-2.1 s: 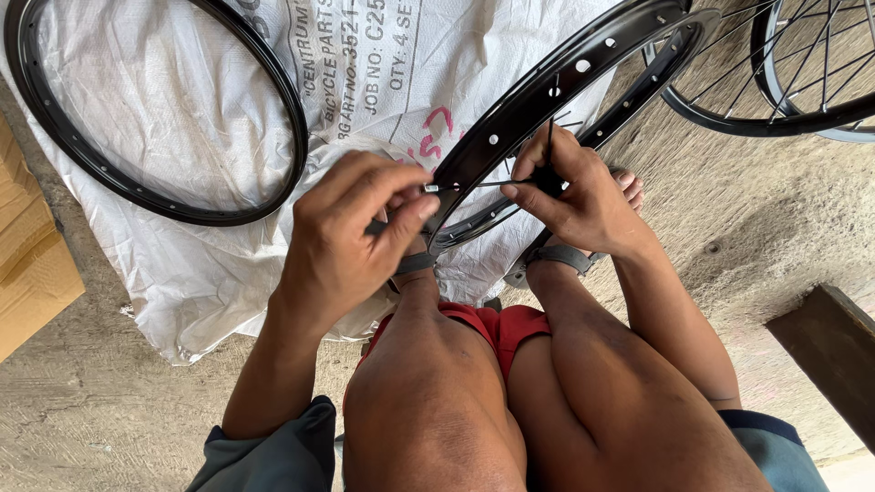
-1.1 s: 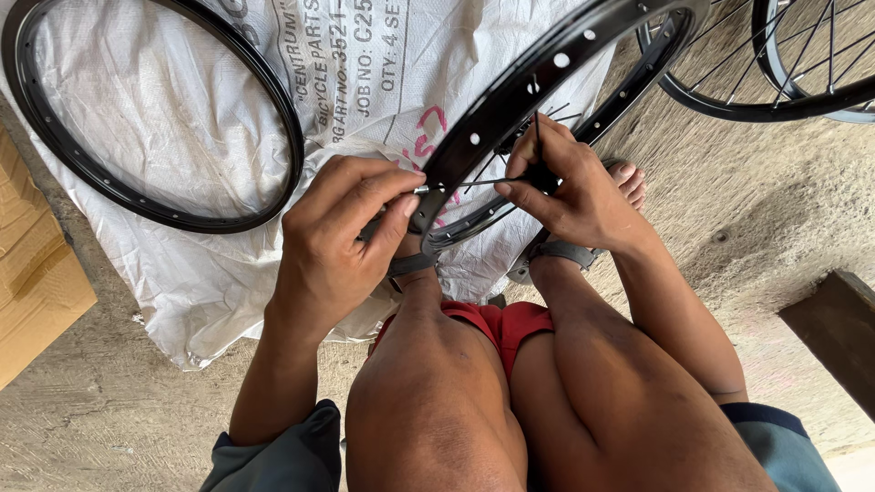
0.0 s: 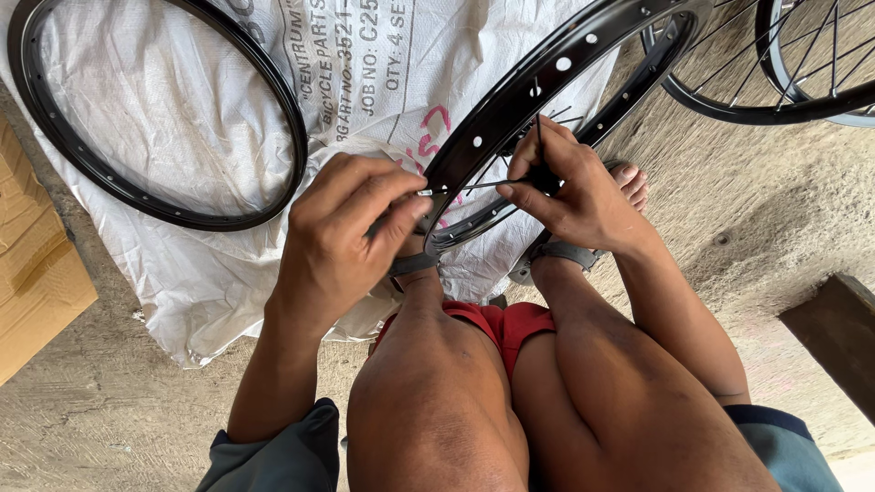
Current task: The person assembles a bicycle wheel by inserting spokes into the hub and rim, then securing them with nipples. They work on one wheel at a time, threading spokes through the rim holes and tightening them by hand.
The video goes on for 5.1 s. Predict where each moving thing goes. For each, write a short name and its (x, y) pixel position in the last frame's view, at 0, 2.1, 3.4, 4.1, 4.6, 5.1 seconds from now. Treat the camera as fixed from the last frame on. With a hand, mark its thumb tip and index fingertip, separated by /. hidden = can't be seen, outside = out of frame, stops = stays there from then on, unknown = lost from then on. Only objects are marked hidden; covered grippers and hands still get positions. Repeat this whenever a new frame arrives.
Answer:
silver spoke nipple: (424, 193) (415, 205) hidden hidden hidden (406, 211)

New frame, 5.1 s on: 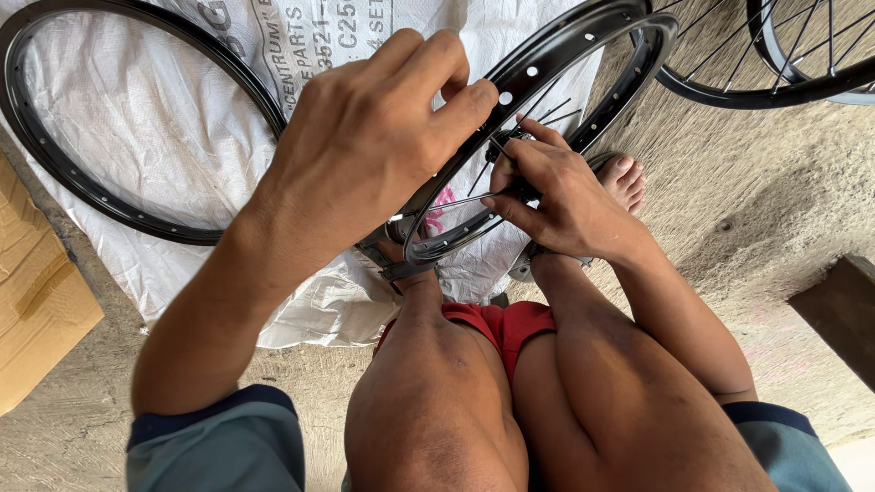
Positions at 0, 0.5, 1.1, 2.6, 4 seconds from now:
left hand: (448, 101)/(468, 87) (456, 110)/(472, 91) (452, 135)/(464, 111) (462, 137)/(475, 118) (469, 157)/(471, 125)

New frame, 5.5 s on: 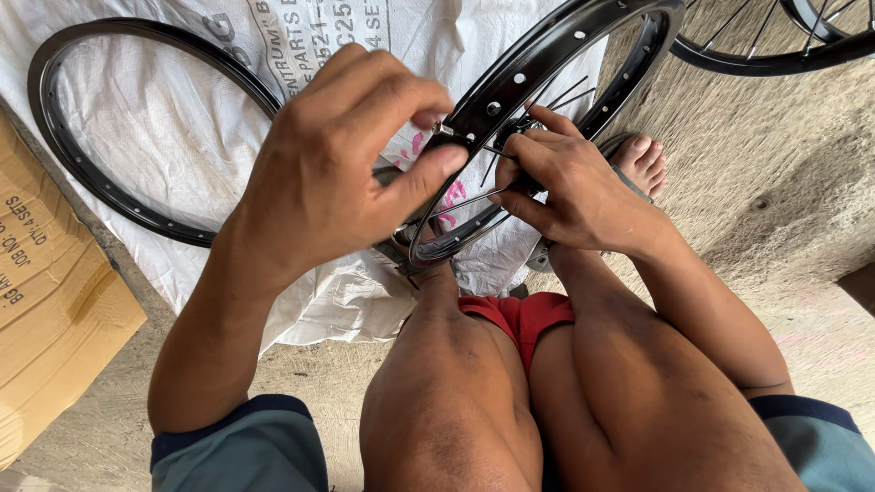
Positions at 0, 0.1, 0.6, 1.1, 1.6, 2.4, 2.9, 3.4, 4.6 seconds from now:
black bicycle wheel with hub and loose spokes: (533, 130) (531, 128) (531, 129) (531, 129) (530, 129) (529, 125) (508, 138) (533, 126) (511, 98)
silver spoke nipple: (399, 230) (397, 228) (397, 229) (397, 232) (397, 230) (397, 227) (382, 173) hidden hidden
left hand: (447, 147)/(438, 120) (449, 144)/(441, 120) (451, 147)/(441, 119) (447, 141)/(440, 116) (444, 143)/(443, 118) (434, 141)/(445, 103) (493, 221)/(482, 180) (519, 163)/(506, 142) (500, 130)/(502, 125)
right hand: (504, 199)/(511, 184) (502, 199)/(510, 184) (502, 199)/(509, 185) (503, 200)/(511, 187) (501, 200)/(512, 187) (502, 199)/(510, 184) (511, 153)/(502, 168) (545, 80)/(504, 95) (484, 77)/(482, 87)

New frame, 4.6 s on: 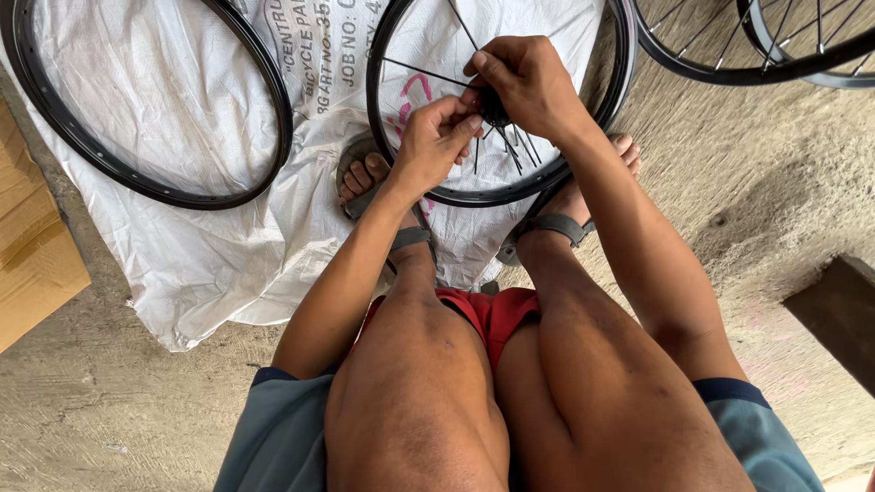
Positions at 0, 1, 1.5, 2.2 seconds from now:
left hand: (488, 114)/(489, 111) (484, 151)/(484, 154) (463, 161)/(461, 165) (446, 150)/(446, 171)
right hand: (477, 59)/(474, 71) (500, 53)/(493, 39) (474, 145)/(463, 134) (457, 150)/(469, 132)

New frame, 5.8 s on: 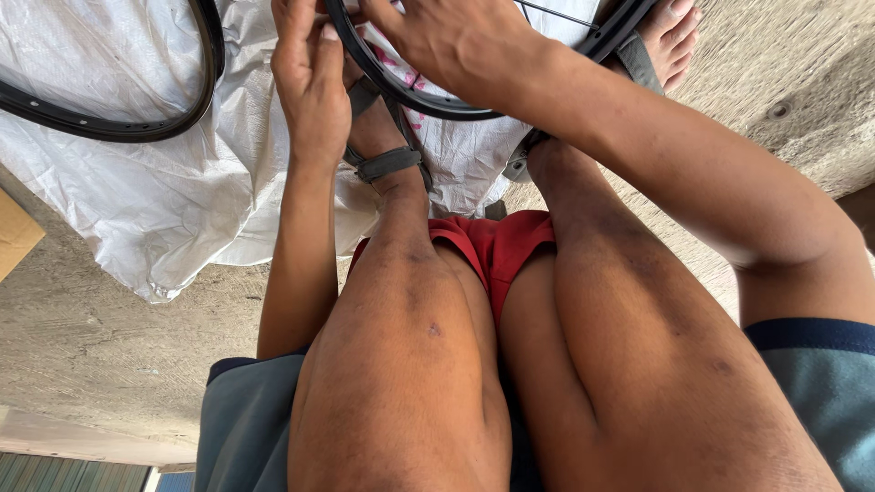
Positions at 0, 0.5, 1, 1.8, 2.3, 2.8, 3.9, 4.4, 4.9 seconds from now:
black bicycle wheel with hub and loose spokes: (485, 27) (502, 32) (509, 54) (561, 41) (668, 8) outside (624, 15) (628, 8) (615, 17)
left hand: (332, 26)/outside outside/(352, 8) outside outside unknown

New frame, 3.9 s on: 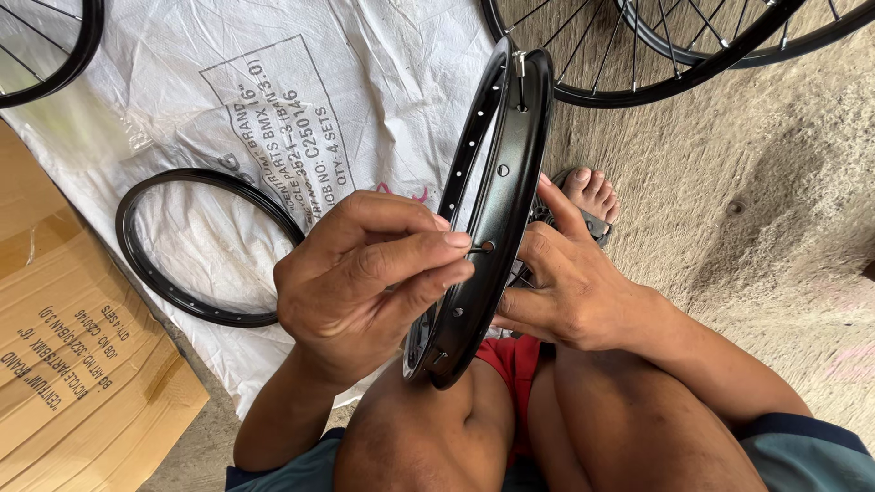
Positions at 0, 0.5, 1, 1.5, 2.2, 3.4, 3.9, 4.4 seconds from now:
black bicycle wheel with hub and loose spokes: (481, 219) (483, 215) (480, 219) (481, 215) (481, 216) (483, 211) (502, 202) (493, 200)
silver spoke nipple: (520, 63) (524, 61) (514, 69) (507, 71) (508, 76) (526, 70) (573, 49) (568, 40)
silver spoke nipple: hidden (455, 257) (450, 258) (445, 259) (444, 270) (460, 243) (536, 208) (541, 192)
left hand: (473, 262)/(459, 239) (462, 267)/(457, 232) (452, 267)/(452, 225) (438, 279)/(470, 255) (463, 270)/(444, 241) (370, 215)/(404, 187) unknown
right hand: (492, 321)/(485, 294) (492, 324)/(481, 292) (485, 326)/(483, 304) (483, 321)/(477, 303) (488, 320)/(485, 307) (486, 310)/(476, 287) (514, 290)/(504, 269) (504, 284)/(497, 268)

